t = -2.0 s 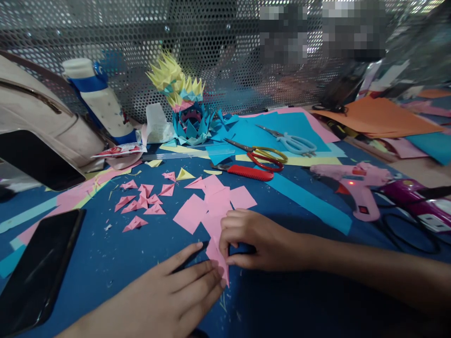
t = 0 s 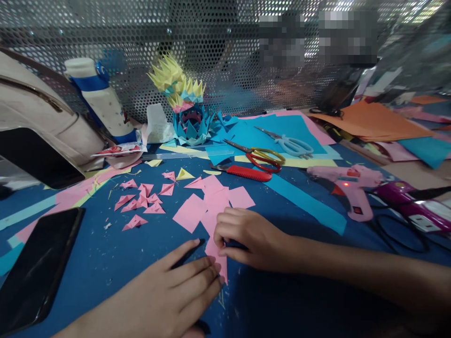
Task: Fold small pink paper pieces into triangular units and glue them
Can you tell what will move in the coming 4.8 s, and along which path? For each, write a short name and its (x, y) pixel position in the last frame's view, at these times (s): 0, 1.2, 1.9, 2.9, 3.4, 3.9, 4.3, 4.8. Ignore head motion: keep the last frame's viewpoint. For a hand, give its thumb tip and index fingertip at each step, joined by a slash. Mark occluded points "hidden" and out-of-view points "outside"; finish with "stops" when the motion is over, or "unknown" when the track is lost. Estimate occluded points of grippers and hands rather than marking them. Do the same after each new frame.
left hand: outside/(225, 283) (213, 328)/(223, 274) (218, 330)/(224, 276) (219, 332)/(227, 282) (201, 275)/(223, 258) (209, 241)/(214, 245) (209, 241)/(214, 242) (209, 242)/(212, 245)

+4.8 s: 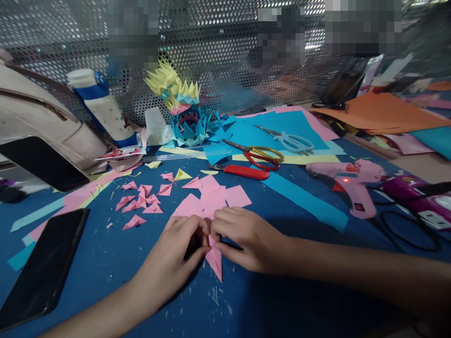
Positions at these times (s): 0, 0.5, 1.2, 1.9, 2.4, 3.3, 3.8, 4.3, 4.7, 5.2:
left hand: (204, 240)/(206, 243) (205, 241)/(208, 246) (210, 240)/(204, 248) (201, 309)/(210, 269) (204, 310)/(214, 271) (203, 300)/(218, 281) (208, 319)/(216, 273) (208, 311)/(218, 273) (211, 317)/(219, 272) (206, 298)/(221, 274)
right hand: (217, 242)/(217, 245) (213, 243)/(217, 244) (212, 247)/(213, 247) (213, 242)/(215, 247) (212, 242)/(214, 248) (217, 245)/(218, 246) (213, 245)/(218, 246) (213, 245)/(218, 243) (216, 238)/(215, 241) (231, 255)/(225, 252)

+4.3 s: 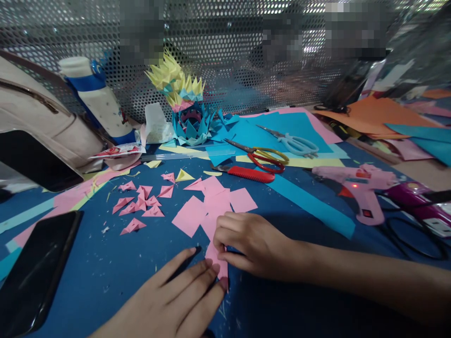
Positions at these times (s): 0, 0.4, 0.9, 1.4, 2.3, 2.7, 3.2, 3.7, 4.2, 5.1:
partly folded pink paper piece: (218, 262) (218, 260) (218, 259) (219, 262) (218, 263) (219, 261) (219, 261) (219, 261) (219, 261) (217, 253)
left hand: (217, 328)/(225, 284) (220, 335)/(226, 283) (215, 313)/(228, 285) (224, 326)/(233, 299) (211, 337)/(221, 290) (219, 332)/(225, 287) (218, 337)/(226, 287) (216, 332)/(226, 289) (216, 323)/(224, 289) (195, 311)/(218, 286)
right hand: (219, 252)/(224, 251) (222, 245)/(221, 248) (242, 267)/(232, 260) (240, 267)/(226, 256) (241, 275)/(225, 270) (224, 264)/(218, 249) (224, 265)/(220, 251) (224, 264)/(221, 250) (224, 264)/(221, 251) (222, 251)/(235, 260)

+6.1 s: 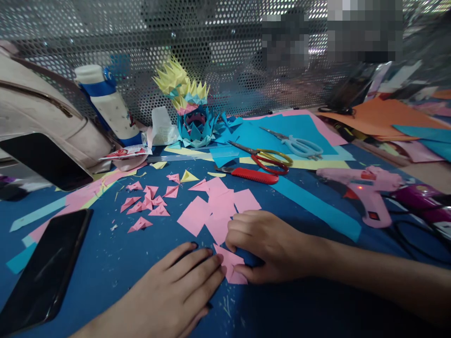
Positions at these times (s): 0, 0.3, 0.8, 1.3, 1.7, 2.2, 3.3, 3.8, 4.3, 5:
left hand: (216, 307)/(227, 272) (214, 304)/(228, 275) (215, 304)/(228, 276) (209, 292)/(226, 274) (207, 293)/(225, 274) (212, 297)/(227, 273) (216, 302)/(229, 274) (218, 310)/(227, 274) stops
right hand: (233, 274)/(229, 250) (234, 285)/(228, 251) (231, 266)/(236, 252) (233, 261)/(238, 263) (237, 258)/(239, 263) (237, 261)/(238, 264) (236, 269)/(239, 260) (232, 257)/(222, 250) (228, 258)/(222, 252) (235, 258)/(221, 247)

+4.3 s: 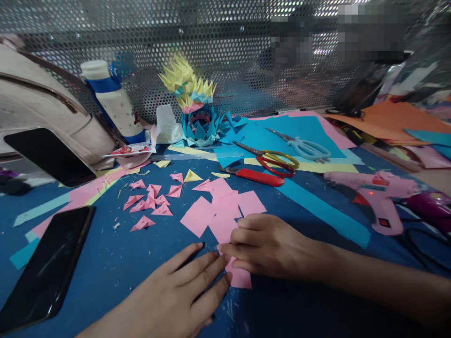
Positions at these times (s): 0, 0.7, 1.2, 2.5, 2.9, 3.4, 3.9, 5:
partly folded pink paper piece: (237, 271) (237, 271) (237, 270) (232, 261) (241, 275) (231, 270) (231, 271) (236, 294)
left hand: (220, 312)/(233, 277) (219, 315)/(232, 279) (218, 310)/(232, 278) (219, 303)/(225, 275) (211, 304)/(231, 283) (196, 274)/(224, 262) (200, 282)/(227, 273) outside/(228, 303)
right hand: (233, 261)/(226, 255) (241, 262)/(226, 250) (247, 264)/(253, 268) (248, 264)/(253, 260) (237, 270)/(235, 259) (233, 275)/(217, 255) (234, 272)/(232, 265) (243, 287)/(243, 288)

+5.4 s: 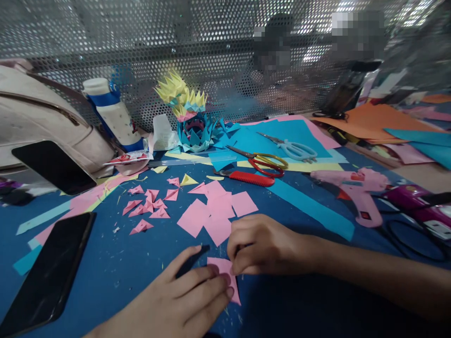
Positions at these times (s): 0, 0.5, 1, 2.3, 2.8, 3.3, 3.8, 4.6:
left hand: (217, 307)/(231, 291) (224, 318)/(238, 298) (225, 319)/(242, 297) (226, 314)/(242, 295) (229, 322)/(242, 295) (225, 316)/(241, 295) outside/(237, 291) outside/(235, 291)
right hand: (240, 278)/(235, 277) (229, 272)/(231, 272) (236, 278)/(232, 270) (225, 270)/(229, 270) (222, 268)/(227, 265) stops

